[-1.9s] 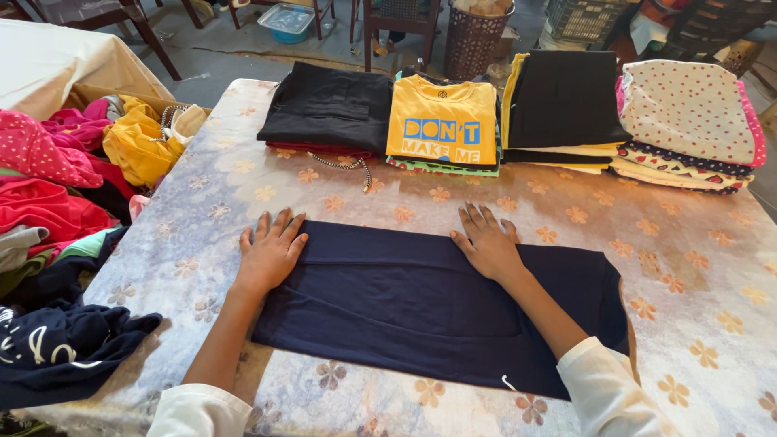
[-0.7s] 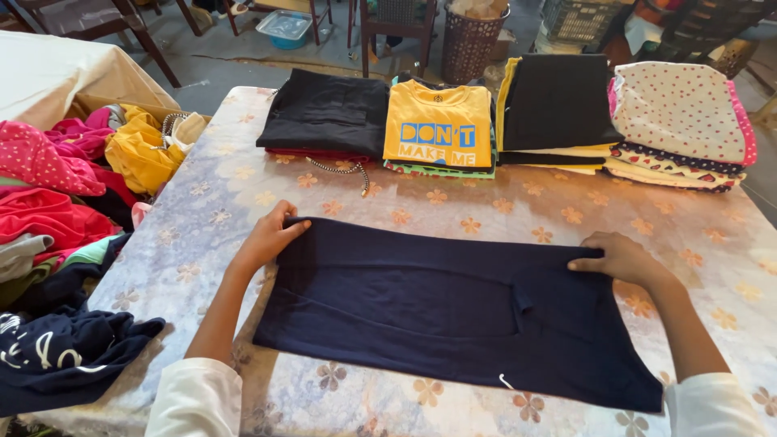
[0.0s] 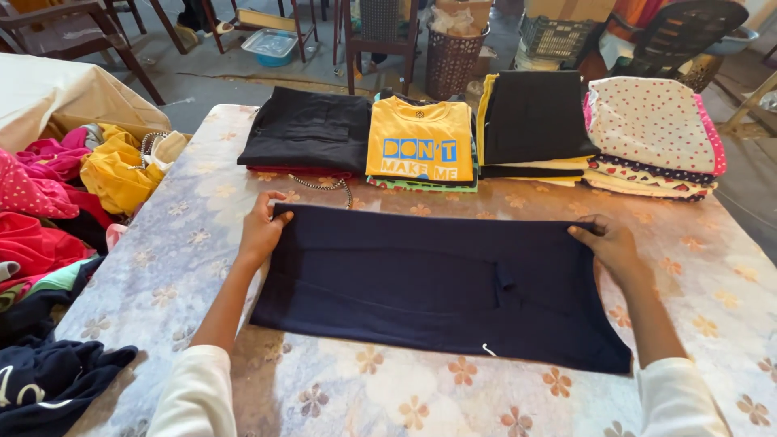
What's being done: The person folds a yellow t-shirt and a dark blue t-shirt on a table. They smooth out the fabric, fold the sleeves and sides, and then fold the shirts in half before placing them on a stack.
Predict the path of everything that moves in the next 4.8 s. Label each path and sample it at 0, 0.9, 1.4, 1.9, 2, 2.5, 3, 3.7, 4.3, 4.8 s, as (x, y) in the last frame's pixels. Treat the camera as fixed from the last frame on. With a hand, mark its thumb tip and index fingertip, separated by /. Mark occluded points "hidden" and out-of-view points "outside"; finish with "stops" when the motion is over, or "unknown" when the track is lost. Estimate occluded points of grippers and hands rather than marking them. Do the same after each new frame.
navy t-shirt with white script lettering: (437, 283) (429, 287) (426, 283) (424, 283) (423, 283) (428, 283) (445, 280) (457, 285) (449, 287) (452, 288)
left hand: (290, 214)/(282, 198) (299, 253)/(272, 247) (296, 247)/(275, 253) (283, 269)/(289, 241) (284, 270)/(290, 243) (284, 272)/(289, 241) (319, 267)/(282, 231) (301, 285)/(285, 277) (296, 289)/(278, 288) (295, 300)/(275, 294)
right hand: (570, 230)/(574, 223) (538, 308)/(536, 260) (522, 313)/(515, 273) (521, 314)/(516, 275) (521, 313)/(515, 275) (522, 313)/(516, 275) (362, 260)/(355, 222) (279, 245)/(307, 238) (284, 245)/(289, 218) (292, 241)/(290, 236)

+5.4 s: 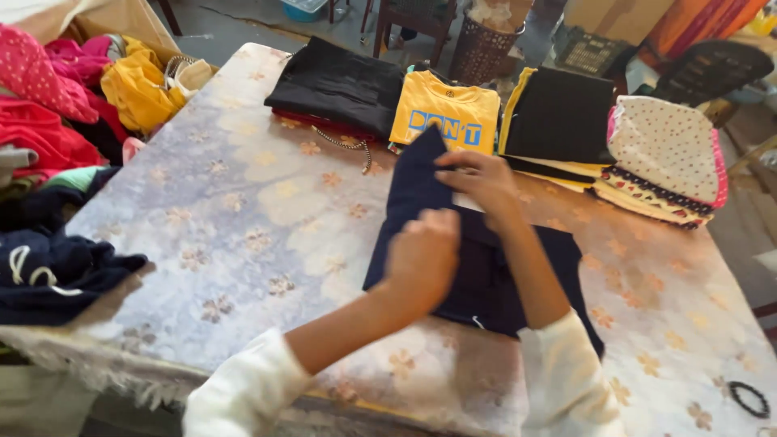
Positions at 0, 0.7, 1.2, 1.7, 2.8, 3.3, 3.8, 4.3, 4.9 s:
navy t-shirt with white script lettering: (476, 255) (525, 274) (529, 275) (527, 274) (581, 286) (510, 350) (463, 287) (460, 265) (466, 262)
left hand: (443, 240)/(442, 230) (610, 336)/(618, 317) (622, 354)/(616, 312) (605, 364)/(600, 319) (494, 292)/(505, 284) (434, 266)/(441, 275) (414, 228)/(408, 198) (413, 210)/(413, 176) (414, 204)/(414, 190)
right hand: (441, 177)/(440, 165) (592, 255)/(591, 246) (600, 259)/(601, 245) (588, 250)/(607, 225) (681, 273)/(639, 267) (614, 314)/(606, 302) (518, 247)/(530, 217) (513, 221)/(529, 197) (514, 225)/(517, 210)

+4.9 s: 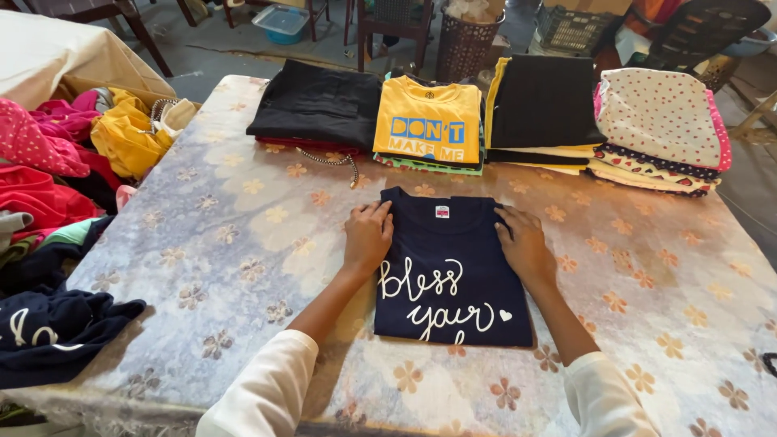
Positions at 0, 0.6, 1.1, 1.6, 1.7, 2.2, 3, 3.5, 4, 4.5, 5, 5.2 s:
left hand: (390, 216)/(388, 202) (388, 216)/(388, 202) (389, 218)/(385, 198) (394, 224)/(401, 205) (393, 220)/(397, 195) (391, 224)/(390, 198) (437, 297)/(429, 261) (467, 357)/(481, 318) (464, 383)/(486, 344) (465, 386)/(489, 350) (432, 359)/(456, 332) (434, 364)/(457, 333)
right hand: (496, 225)/(496, 209) (500, 223)/(502, 205) (501, 221)/(504, 201) (497, 222)/(491, 210) (500, 219)/(497, 203) (497, 221)/(497, 204) (463, 255)/(467, 226) (480, 240)/(486, 210) (439, 273)/(427, 243) (474, 223)/(474, 198) (431, 232)/(424, 198) (373, 275)/(352, 253)

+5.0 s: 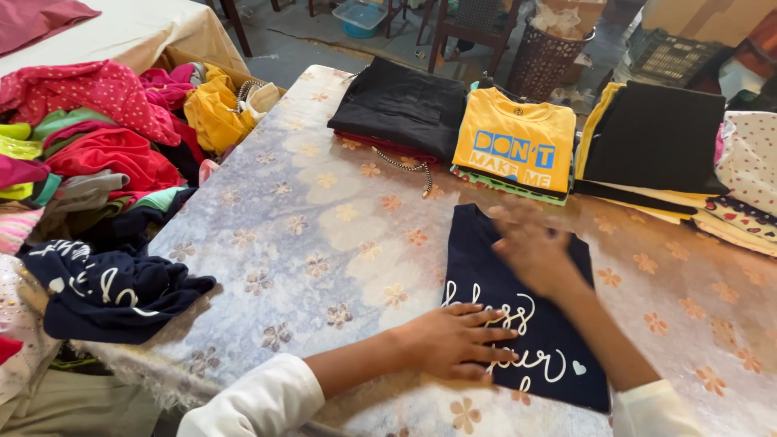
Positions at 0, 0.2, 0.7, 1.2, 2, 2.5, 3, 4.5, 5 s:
left hand: (487, 381)/(517, 358) (489, 387)/(516, 359) (487, 394)/(518, 364) (484, 394)/(513, 359) (473, 385)/(502, 364) (486, 361)/(485, 354) (468, 367)/(484, 352) (493, 348)/(502, 305) (456, 325)/(456, 283)
right hand: (499, 247)/(498, 211) (434, 282)/(416, 255) (433, 217)/(421, 196) (504, 343)/(487, 296) (524, 374)/(515, 319) (524, 392)/(518, 376) (534, 389)/(528, 372) (543, 343)/(559, 293) (557, 333)/(584, 298)

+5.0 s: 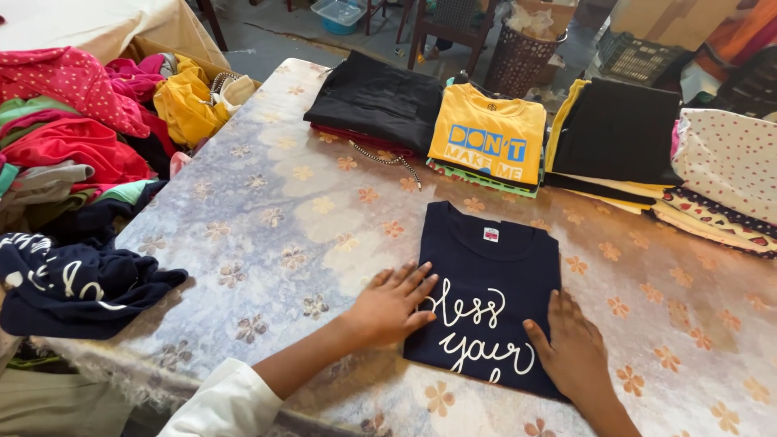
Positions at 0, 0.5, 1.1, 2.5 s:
left hand: (432, 315)/(433, 275) (488, 288)/(490, 260) (441, 250)/(434, 219) (432, 230)/(408, 212)
right hand: (528, 323)/(554, 290) (494, 284)/(508, 244) (509, 280)/(521, 251) (548, 259)/(578, 250)

